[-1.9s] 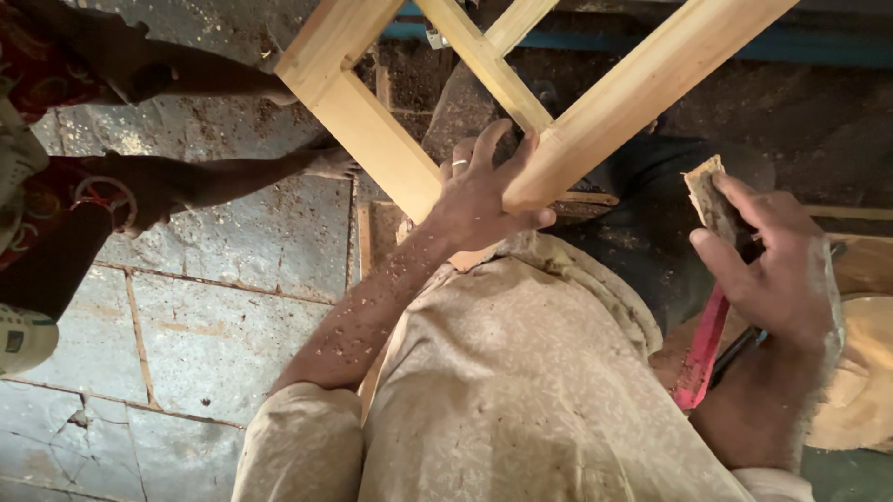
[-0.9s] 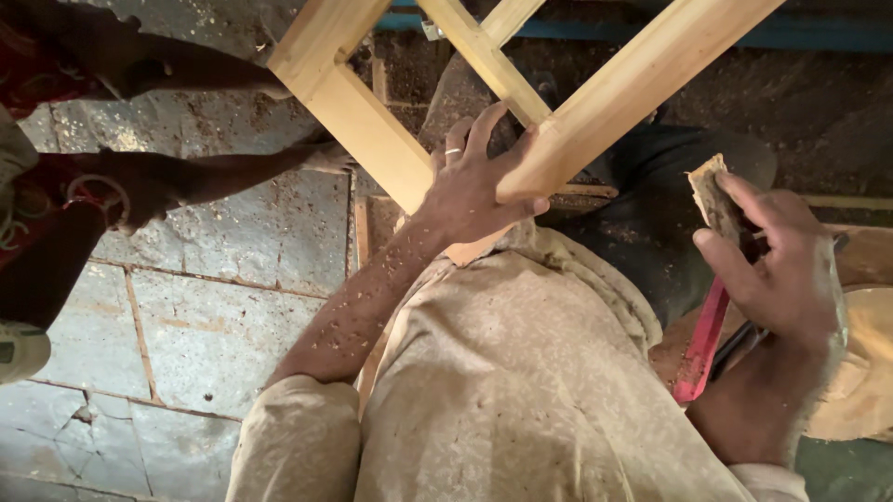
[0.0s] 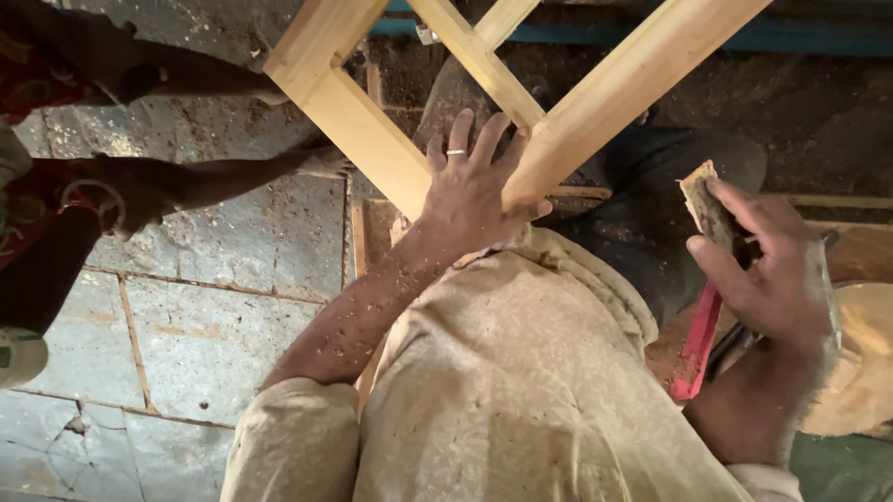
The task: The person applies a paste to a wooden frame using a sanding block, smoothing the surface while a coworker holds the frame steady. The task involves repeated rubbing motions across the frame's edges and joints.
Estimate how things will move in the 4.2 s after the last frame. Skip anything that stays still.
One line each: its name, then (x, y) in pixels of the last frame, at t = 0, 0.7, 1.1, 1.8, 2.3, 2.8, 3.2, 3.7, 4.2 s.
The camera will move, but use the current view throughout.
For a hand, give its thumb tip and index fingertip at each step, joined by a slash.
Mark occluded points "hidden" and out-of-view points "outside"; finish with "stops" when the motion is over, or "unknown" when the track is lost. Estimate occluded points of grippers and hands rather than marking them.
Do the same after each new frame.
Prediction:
metal putty scraper blade: (712, 215) (713, 218) (716, 221) (717, 221) (727, 226) (720, 236) (721, 240) (719, 237) (727, 244)
left hand: (547, 210)/(525, 131) (537, 210)/(525, 140) (536, 198)/(510, 123) (507, 129)/(495, 118) (471, 94)/(506, 122) (529, 175)/(517, 134) (511, 129)/(524, 126) (540, 168)/(547, 138) (526, 190)/(520, 127)
right hand: (696, 246)/(718, 186) (699, 249)/(720, 187) (700, 250)/(722, 191) (702, 257)/(725, 194) (707, 257)/(732, 195) (702, 264)/(728, 209) (703, 268)/(728, 209) (699, 265)/(726, 208) (709, 270)/(733, 215)

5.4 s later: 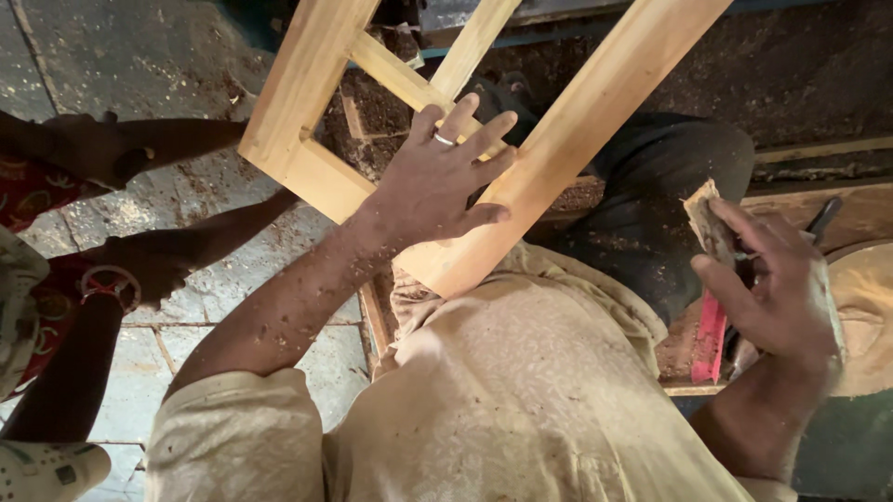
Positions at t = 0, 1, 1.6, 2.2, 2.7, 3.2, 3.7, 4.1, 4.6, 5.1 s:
metal putty scraper blade: (714, 233) (729, 234) (733, 234) (729, 236) (736, 226) (733, 215) (719, 202) (705, 184) stops
left hand: (510, 217)/(510, 151) (523, 206)/(515, 152) (494, 189)/(501, 133) (477, 188)/(511, 147) (459, 178)/(522, 128) (466, 170)/(526, 127) (516, 194)/(514, 134) (411, 125)/(385, 72) (398, 117)/(355, 28) (384, 109)/(360, 15)
right hand: (701, 269)/(721, 205) (714, 267)/(735, 205) (713, 266)/(737, 203) (709, 271)/(737, 206) (721, 259)/(742, 197) (718, 251)/(741, 189) (704, 241)/(722, 174) (693, 216)/(706, 152) (692, 215)/(706, 153) (692, 220)/(708, 161)

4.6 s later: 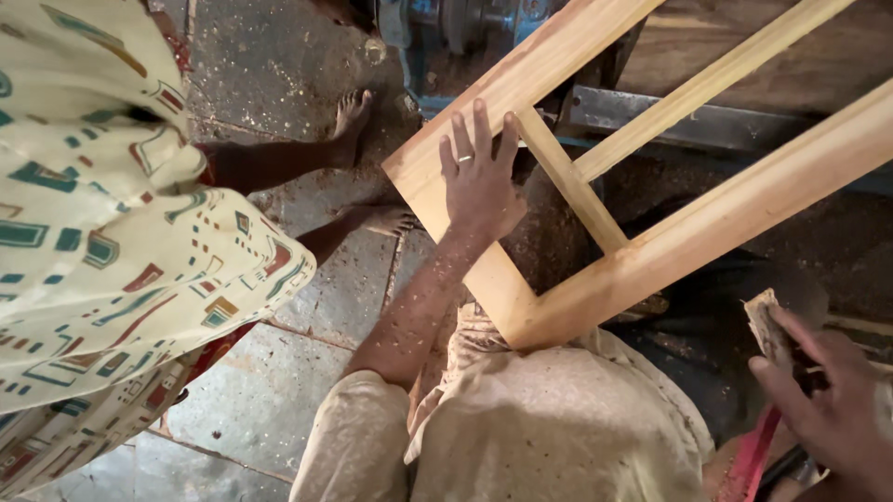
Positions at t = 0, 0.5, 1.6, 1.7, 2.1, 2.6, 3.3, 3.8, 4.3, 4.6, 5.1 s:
metal putty scraper blade: (773, 336) (768, 339) (783, 334) (781, 335) (767, 329) (769, 331) (665, 304) (683, 299) (721, 316) (720, 325) (728, 334)
left hand: (510, 192)/(508, 116) (501, 182)/(515, 108) (500, 153)/(531, 109) (499, 170)/(532, 123) (519, 198)/(516, 117) (499, 193)/(524, 119) (542, 283)/(600, 237) (546, 276)/(603, 245) (484, 149)/(529, 132) (495, 146)/(530, 132) (480, 152)/(528, 122)
right hand: (758, 361)/(780, 311) (756, 366)/(778, 318) (767, 363)/(790, 310) (763, 358)/(790, 309) (754, 360)/(777, 304) (754, 362)/(777, 301) (698, 276)/(634, 255) (717, 262)/(650, 251) (767, 290)/(703, 269) (766, 301)/(702, 278) (777, 322)/(717, 292)

